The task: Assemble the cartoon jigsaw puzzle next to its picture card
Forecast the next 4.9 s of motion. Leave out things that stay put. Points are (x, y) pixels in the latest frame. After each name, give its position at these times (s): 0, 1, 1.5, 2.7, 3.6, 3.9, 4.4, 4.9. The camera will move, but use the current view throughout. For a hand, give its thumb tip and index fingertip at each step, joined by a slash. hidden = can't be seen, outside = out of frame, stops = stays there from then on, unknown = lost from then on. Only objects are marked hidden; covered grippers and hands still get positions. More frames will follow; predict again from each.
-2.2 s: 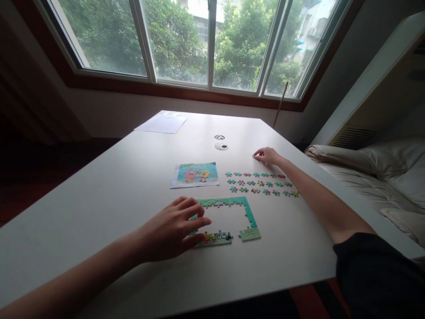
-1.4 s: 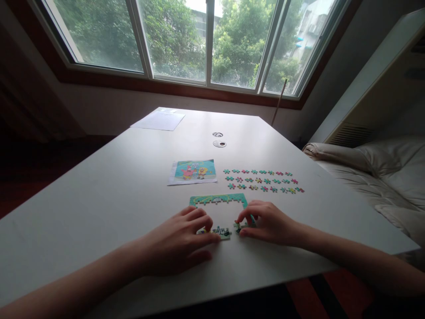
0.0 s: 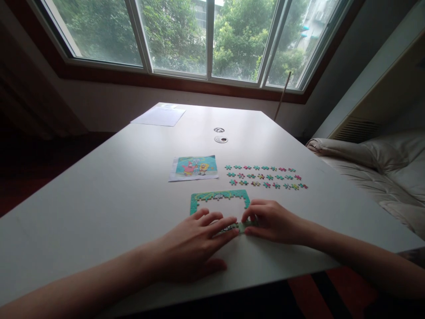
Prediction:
cartoon picture card: (195, 168) (195, 168) (195, 168) (195, 168) (200, 173) stops
left hand: (225, 266)/(241, 235) (199, 232)/(213, 206) (193, 239)/(200, 199) (193, 241)/(198, 199) (192, 207)/(191, 186) (193, 209)/(192, 188) (191, 198)/(191, 182) (190, 196)/(193, 183)
right hand: (248, 232)/(244, 226) (251, 220)/(248, 213) (254, 227)/(244, 198) (257, 235)/(245, 198) stops

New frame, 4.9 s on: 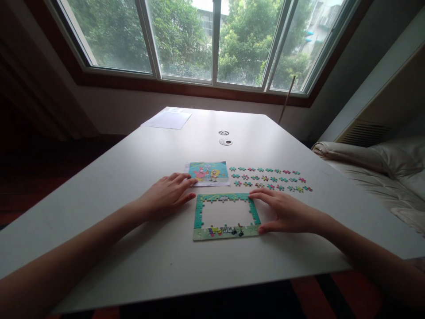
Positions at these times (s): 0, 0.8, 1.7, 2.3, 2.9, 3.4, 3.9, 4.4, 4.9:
left hand: (195, 193)/(198, 182) (195, 196)/(196, 184) (207, 226)/(203, 190) (209, 232)/(201, 193) (205, 230)/(203, 193) (205, 229)/(202, 193) (204, 230)/(203, 193) (204, 229)/(203, 194) (206, 226)/(202, 194)
right hand: (260, 234)/(247, 198) (260, 234)/(248, 198) (258, 236)/(245, 206) (253, 263)/(234, 233) (254, 262)/(239, 235) (255, 259)/(238, 235) (254, 260)/(238, 234) (255, 259)/(238, 235) (258, 229)/(245, 212)

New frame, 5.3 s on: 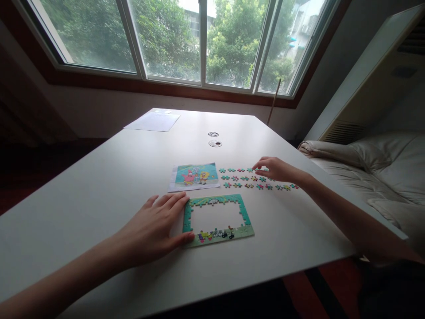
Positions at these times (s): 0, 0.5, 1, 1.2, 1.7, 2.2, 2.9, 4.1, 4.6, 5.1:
teal and white jigsaw piece: (269, 187) (269, 187) (269, 187) (269, 187) (268, 188) (252, 187) (217, 219) (215, 225) stops
left hand: (193, 234)/(190, 199) (193, 233)/(190, 199) (192, 232)/(190, 198) (192, 233)/(191, 199) (193, 232)/(191, 198) (195, 232)/(192, 199) (208, 293)/(222, 258) (211, 297)/(221, 258) (206, 283)/(219, 250) (191, 239)/(194, 200)
right hand: (256, 173)/(253, 172) (276, 175)/(276, 173) (293, 179)/(296, 178) (287, 181)/(289, 180) (272, 191)/(270, 187) (256, 191)/(256, 188) (222, 219)/(219, 218) (225, 218)/(221, 220) (249, 221)/(244, 211) (250, 238)/(236, 200)

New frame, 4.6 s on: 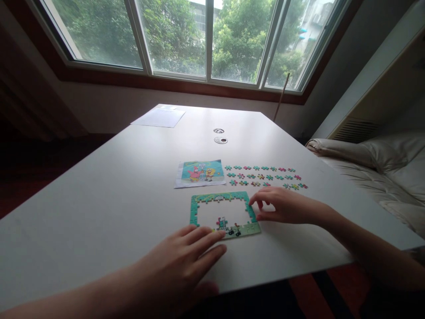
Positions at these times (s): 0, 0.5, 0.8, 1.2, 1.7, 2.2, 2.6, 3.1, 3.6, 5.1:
teal and red jigsaw piece: (303, 186) (303, 186) (303, 186) (303, 186) (303, 186) (305, 185) (305, 185) (259, 184) (229, 199) (220, 212)
left hand: (215, 281)/(227, 248) (199, 236)/(201, 196) (199, 235)/(200, 197) (198, 234)/(201, 198) (197, 234)/(201, 197) (197, 233)/(201, 197) (198, 233)/(201, 197) (201, 210)/(202, 200) (221, 205)/(220, 210) (204, 218)/(220, 223)
right hand: (258, 220)/(251, 210) (258, 238)/(244, 198) (258, 237)/(244, 198) (264, 234)/(246, 199) (304, 177)/(304, 175) (308, 190)/(307, 187) (309, 190)/(315, 188) (263, 190)/(259, 186) (230, 200)/(231, 201) (225, 217)/(222, 212)

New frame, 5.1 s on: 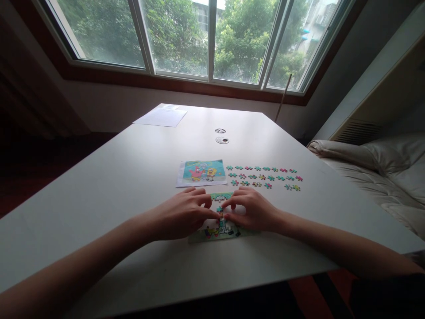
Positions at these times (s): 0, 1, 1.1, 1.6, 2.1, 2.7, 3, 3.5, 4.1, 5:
teal patterned jigsaw piece: (288, 187) (288, 187) (288, 187) (288, 187) (288, 187) (288, 187) (288, 187) (289, 186) (262, 186) (222, 198)
left hand: (205, 217)/(221, 222) (206, 218)/(221, 221) (206, 216)/(221, 219) (195, 221)/(202, 195) (193, 199)/(199, 198) (193, 195)/(198, 198) (193, 195)/(197, 199) (193, 197)/(196, 200) (204, 192)/(202, 197) (221, 196)/(218, 203)
right hand: (226, 216)/(223, 212) (230, 211)/(226, 208) (230, 213)/(226, 210) (227, 231)/(223, 218) (257, 185)/(253, 184) (309, 181)/(308, 181) (303, 185)/(302, 184) (292, 190)/(290, 187) (266, 190)/(266, 187) (229, 198)/(230, 198)

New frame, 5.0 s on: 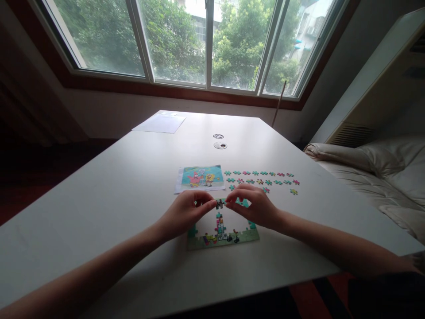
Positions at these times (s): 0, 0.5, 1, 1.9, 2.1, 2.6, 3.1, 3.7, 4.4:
teal patterned jigsaw piece: (220, 204) (219, 205) (218, 209) stops
left hand: (218, 202)/(216, 209) (212, 200)/(212, 205) (208, 212)/(214, 216) (209, 213)/(215, 215) (209, 213)/(214, 214) (210, 213)/(219, 214) (208, 214)/(219, 214) (191, 207)/(196, 203) (190, 241)/(194, 204)
right hand: (226, 205)/(228, 205) (226, 206)/(227, 206) (223, 210)/(224, 211) (224, 210)/(223, 212) (224, 208)/(223, 209) (224, 206)/(220, 207) (224, 208)/(221, 212) (248, 209)/(241, 201) (254, 236)/(243, 200)

